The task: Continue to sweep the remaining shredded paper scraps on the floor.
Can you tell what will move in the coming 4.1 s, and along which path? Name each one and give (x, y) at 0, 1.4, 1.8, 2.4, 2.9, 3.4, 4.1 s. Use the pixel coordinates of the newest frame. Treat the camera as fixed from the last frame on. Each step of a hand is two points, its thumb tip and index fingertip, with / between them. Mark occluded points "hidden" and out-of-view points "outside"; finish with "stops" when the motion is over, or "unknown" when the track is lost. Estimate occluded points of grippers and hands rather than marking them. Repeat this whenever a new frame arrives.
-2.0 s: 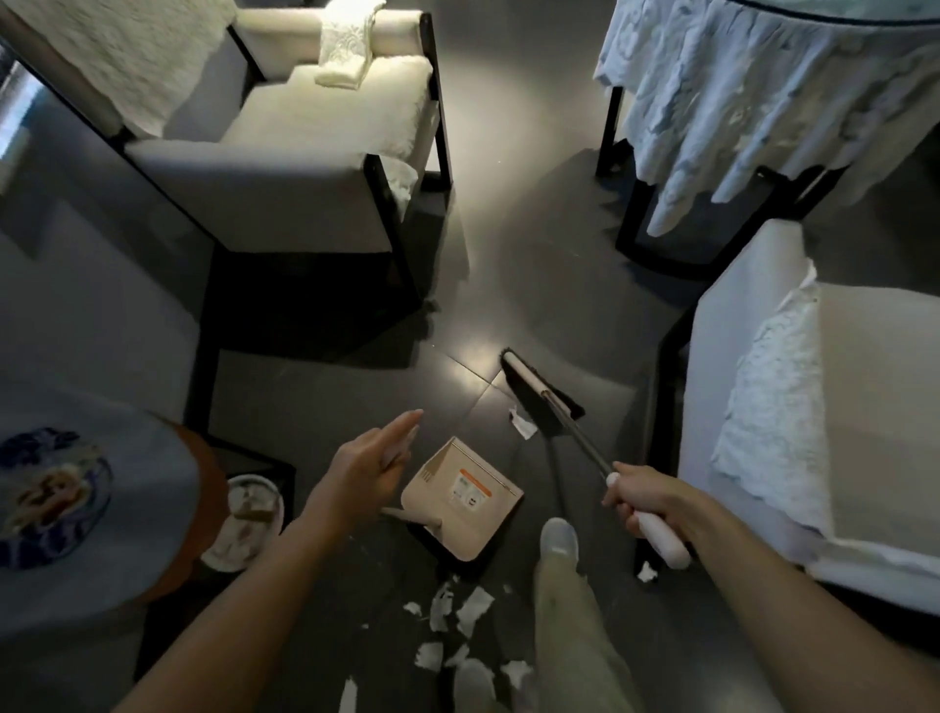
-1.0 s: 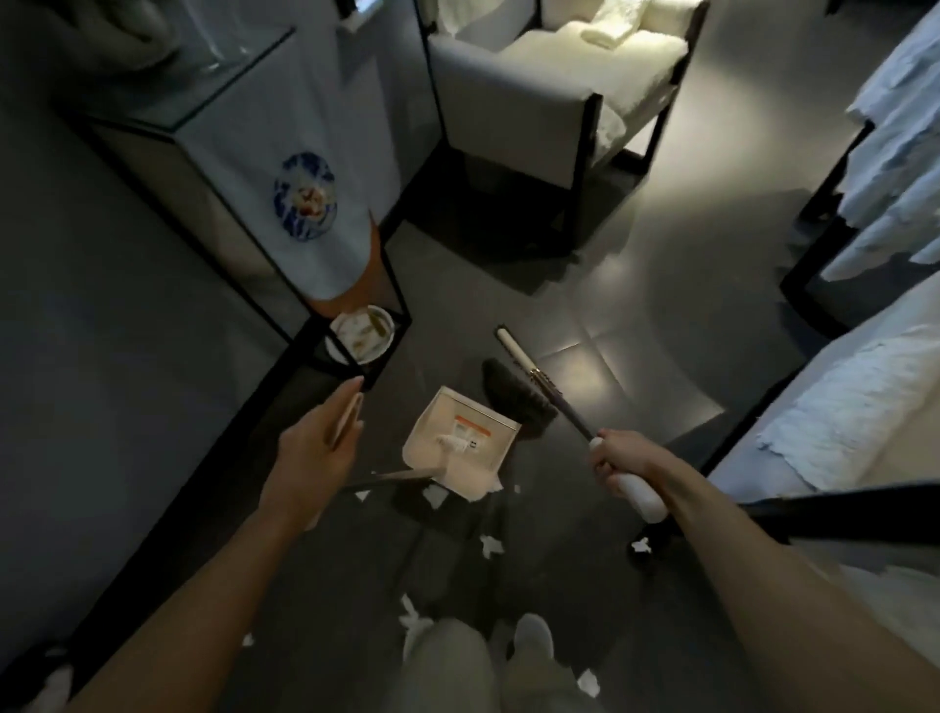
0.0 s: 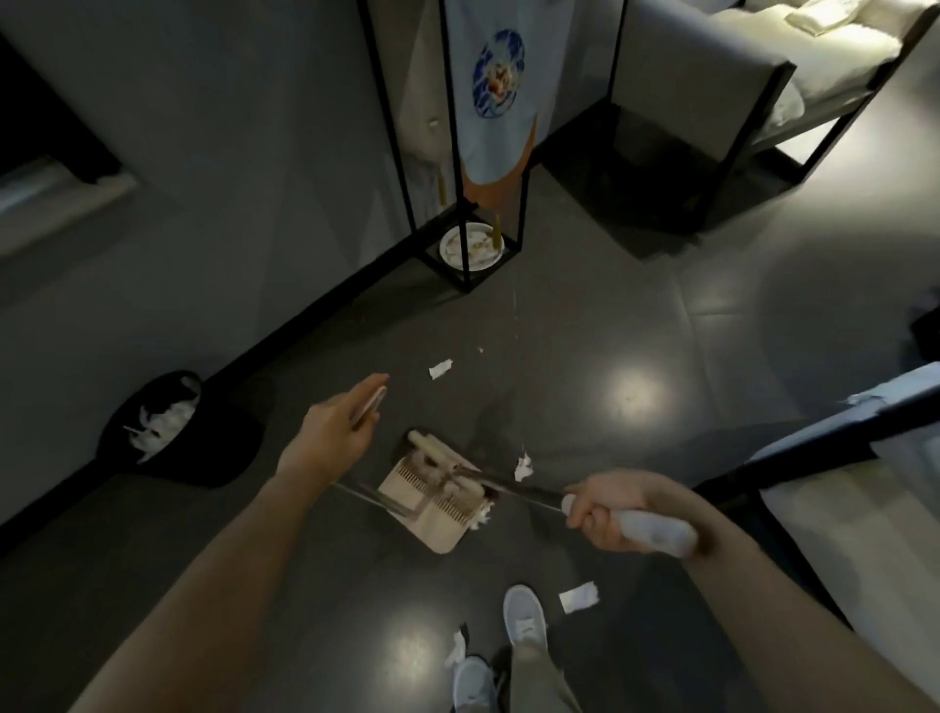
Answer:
broom with white grip: (529, 494) (483, 419) (401, 402) (335, 543) (431, 665) (618, 627) outside
beige long-handled dustpan: (435, 497) (388, 464) (340, 508) (240, 633) outside outside outside
bunch of white paper scraps: (444, 482) (392, 447) (334, 496) (235, 615) outside outside outside
left hand: (376, 412)/(383, 369) (323, 399)/(314, 357) (224, 508)/(204, 461) (115, 644)/(83, 595) outside outside outside
right hand: (571, 527)/(570, 519) (539, 424)/(509, 417) (446, 422)/(428, 395) (387, 548)/(361, 529) outside/(488, 648) (672, 704)/(655, 700) outside

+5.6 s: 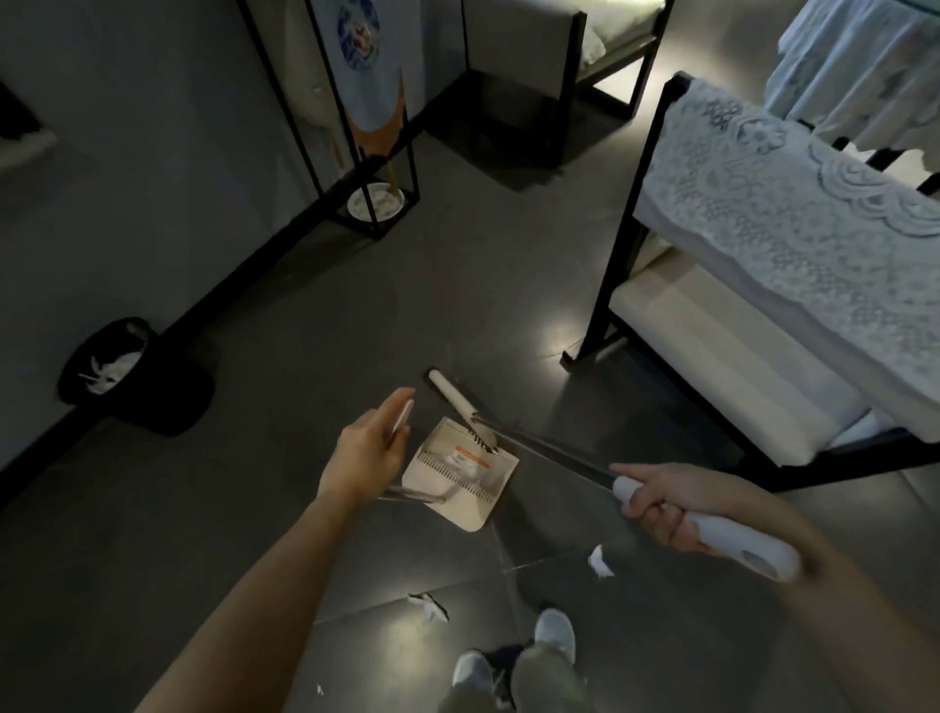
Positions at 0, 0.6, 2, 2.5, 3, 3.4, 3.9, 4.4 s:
broom with white grip: (573, 462) (545, 562) outside outside outside outside outside outside
beige long-handled dustpan: (458, 475) outside outside outside outside outside outside outside
bunch of white paper scraps: (463, 465) (488, 707) outside outside outside outside outside outside
left hand: (403, 426)/(410, 385) outside/(348, 709) outside outside outside unknown
right hand: (628, 508)/(604, 465) (603, 607)/(573, 545) outside outside outside outside outside outside

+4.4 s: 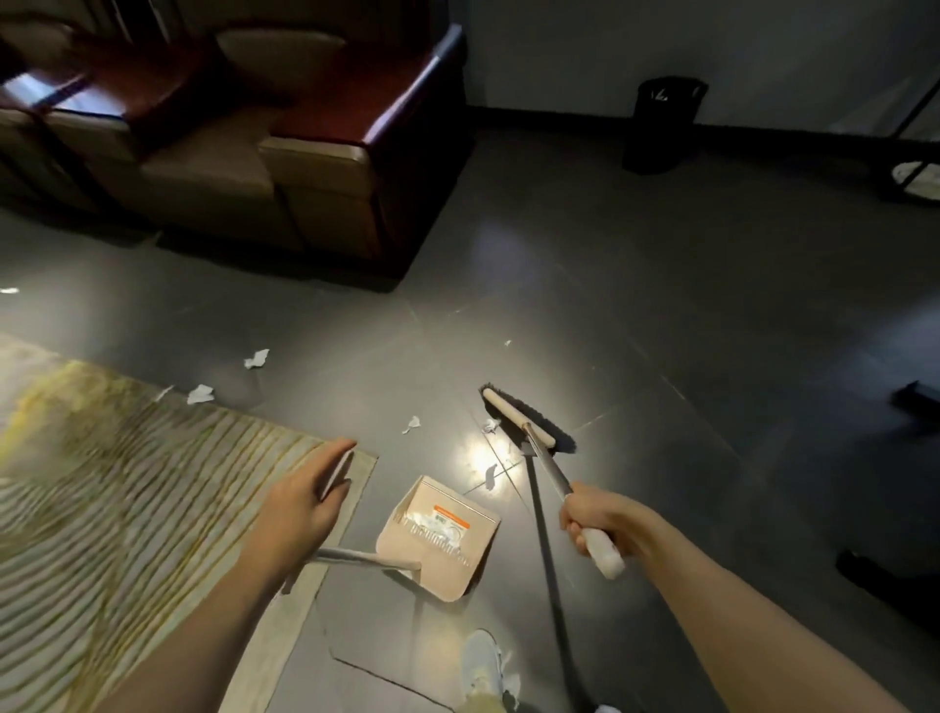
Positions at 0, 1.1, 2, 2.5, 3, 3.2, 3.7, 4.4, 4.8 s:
broom with white grip: (548, 462) (508, 349) (442, 436) (524, 599) outside outside outside hidden outside
beige long-handled dustpan: (436, 538) (374, 445) (363, 446) (374, 670) outside outside outside outside hidden
bunch of white paper scraps: (439, 528) (375, 433) (363, 431) (376, 654) outside outside outside outside hidden
left hand: (347, 483)/(353, 438) (293, 428)/(284, 391) (300, 403)/(293, 365) (292, 602)/(290, 544) outside outside outside outside outside
right hand: (565, 520)/(558, 502) (537, 386)/(526, 375) (489, 465)/(470, 445) (606, 711)/(559, 612) outside outside outside unknown

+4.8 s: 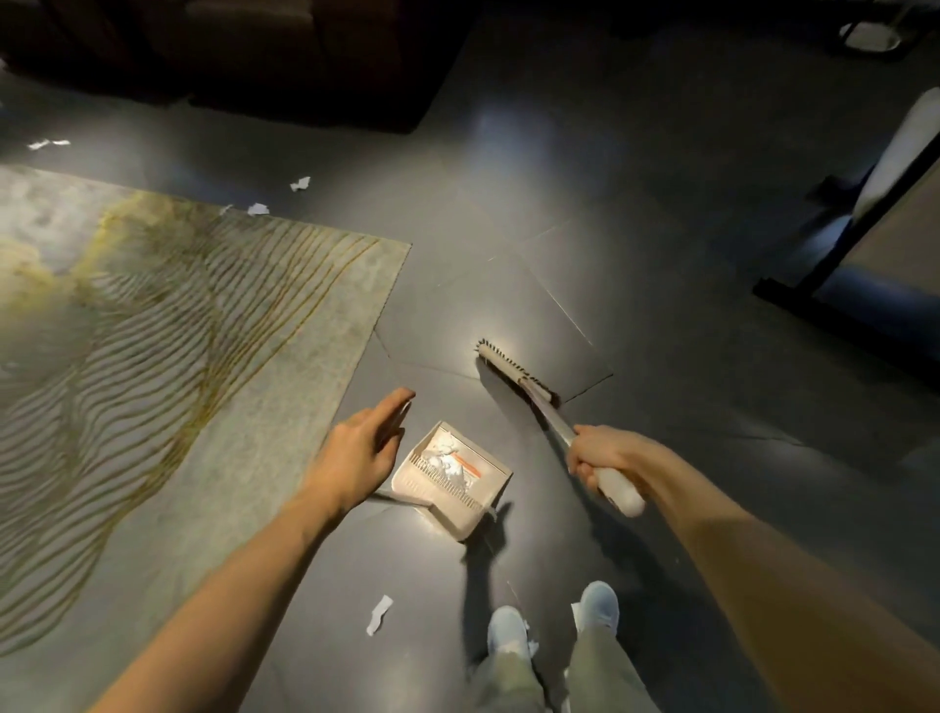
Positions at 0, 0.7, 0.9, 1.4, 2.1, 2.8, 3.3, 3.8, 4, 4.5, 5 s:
broom with white grip: (554, 420) (569, 615) (623, 704) outside outside outside outside hidden outside outside hidden
beige long-handled dustpan: (448, 482) (463, 665) outside outside outside outside outside outside outside outside outside
bunch of white paper scraps: (446, 466) (462, 649) outside outside outside outside outside outside outside outside outside
left hand: (399, 433)/(411, 389) (352, 638)/(346, 577) outside outside outside outside outside outside outside outside outside
right hand: (572, 461)/(565, 448) (626, 671)/(591, 622) outside outside outside outside unknown

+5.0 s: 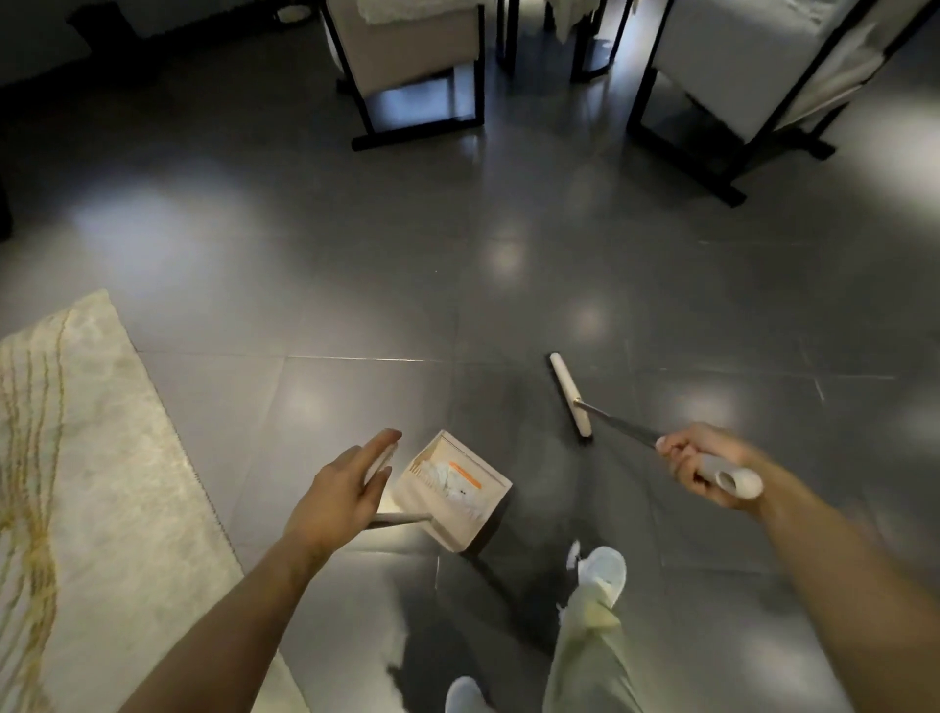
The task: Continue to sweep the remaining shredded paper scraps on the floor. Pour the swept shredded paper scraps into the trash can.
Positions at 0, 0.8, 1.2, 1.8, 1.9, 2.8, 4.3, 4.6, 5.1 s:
broom with white grip: (624, 425) (741, 712) (490, 674) (534, 306) (531, 245) outside outside outside outside
beige long-handled dustpan: (449, 492) outside (442, 676) (388, 349) (392, 297) (276, 39) outside outside outside
bunch of white paper scraps: (449, 482) outside outside (370, 296) (379, 226) outside outside outside outside
left hand: (392, 467)/(397, 426) (432, 636)/(457, 579) (425, 574)/(442, 523) (345, 297)/(348, 264) (346, 245)/(345, 215) outside outside outside outside
right hand: (658, 452)/(670, 444) outside outside (539, 342)/(543, 326) (542, 277)/(545, 259) outside outside outside outside

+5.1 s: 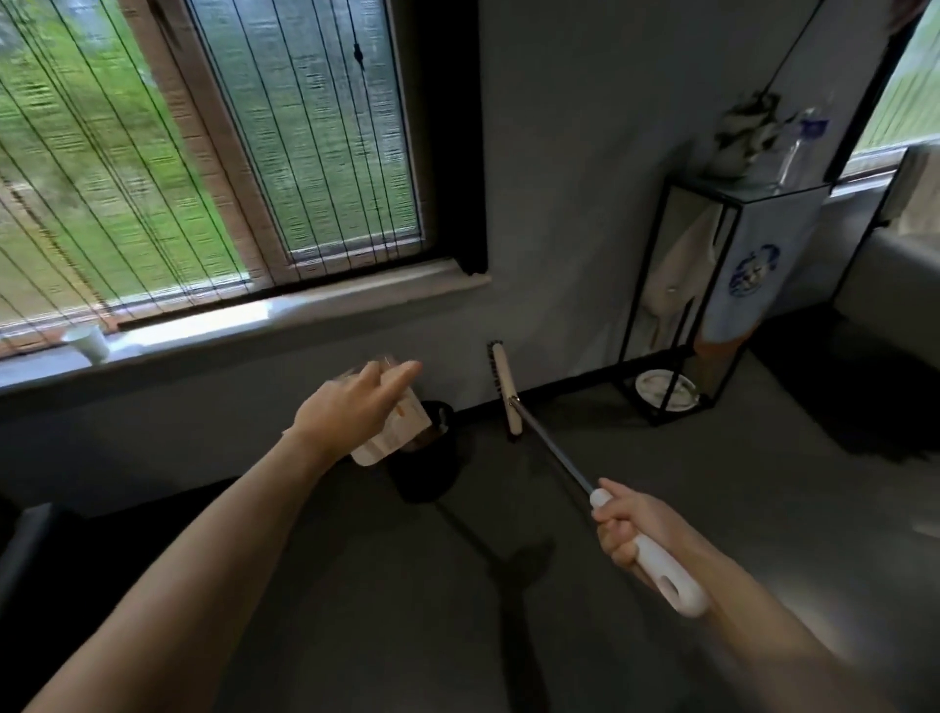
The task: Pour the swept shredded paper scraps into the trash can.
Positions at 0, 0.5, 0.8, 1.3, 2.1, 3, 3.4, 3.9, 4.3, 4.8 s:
broom with white grip: (561, 457) (532, 393) (527, 384) (537, 391) (546, 407) (537, 430) (526, 417) (533, 438) (509, 427) (388, 470)
beige long-handled dustpan: (385, 419) (422, 364) (425, 375) (438, 380) (436, 389) (422, 397) (401, 363) (420, 407) (356, 375) (209, 619)
bunch of white paper scraps: (391, 428) (423, 395) (434, 406) (436, 416) (424, 432) (423, 437) (413, 453) stops
left hand: (392, 402)/(415, 352) (476, 453)/(492, 420) (474, 460)/(459, 411) (492, 493)/(485, 442) (490, 544)/(492, 487) (470, 583)/(467, 531) (454, 563)/(452, 509) (457, 550)/(442, 521) (399, 458)/(383, 427) (151, 506)/(114, 479)
right hand: (592, 517)/(588, 472) (552, 440)/(552, 408) (546, 428)/(543, 397) (556, 440)/(553, 407) (567, 456)/(563, 420) (555, 479)/(552, 445) (545, 467)/(542, 430) (550, 488)/(550, 453) (523, 476)/(528, 439) (408, 523)/(409, 471)

